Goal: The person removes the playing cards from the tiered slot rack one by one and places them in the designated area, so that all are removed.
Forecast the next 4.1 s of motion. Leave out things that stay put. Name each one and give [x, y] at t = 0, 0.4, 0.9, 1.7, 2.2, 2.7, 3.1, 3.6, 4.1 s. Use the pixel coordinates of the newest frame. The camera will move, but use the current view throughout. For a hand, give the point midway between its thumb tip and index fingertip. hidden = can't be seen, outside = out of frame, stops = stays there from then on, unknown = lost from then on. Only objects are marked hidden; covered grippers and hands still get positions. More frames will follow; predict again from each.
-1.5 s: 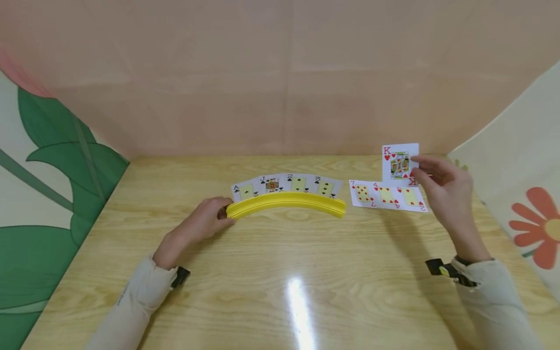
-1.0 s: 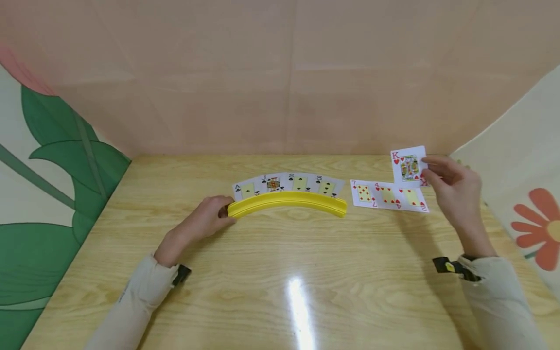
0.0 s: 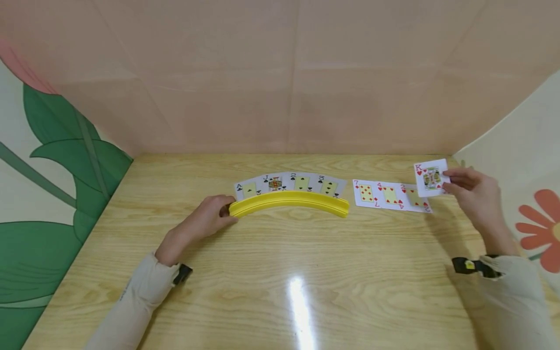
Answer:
king of hearts playing card: [432, 178] [433, 190] [440, 198] stops
right hand: [456, 179] [455, 189] [457, 201] [458, 203] [456, 203] [452, 197] [437, 186] [418, 177] [384, 185]

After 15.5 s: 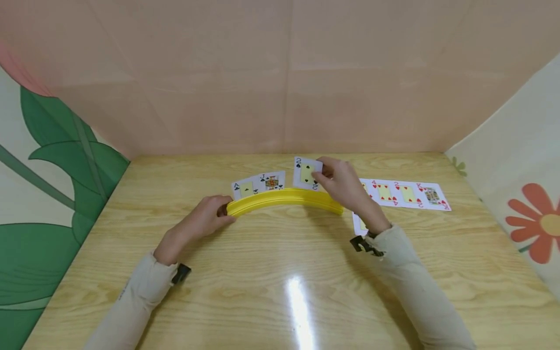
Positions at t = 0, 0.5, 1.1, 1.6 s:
two of spades playing card: [307, 174] [310, 166] [320, 181] [340, 194]
right hand: [321, 169] [330, 157] [337, 178] [360, 191]

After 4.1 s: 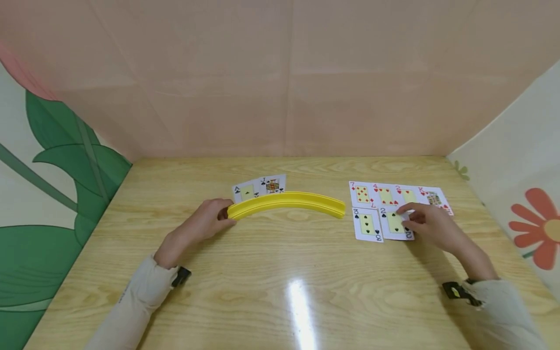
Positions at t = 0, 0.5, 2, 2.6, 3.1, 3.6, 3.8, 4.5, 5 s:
right hand: [410, 219] [406, 220] [406, 221] [397, 212] [367, 209] [337, 196] [326, 190] [292, 179] [286, 188]

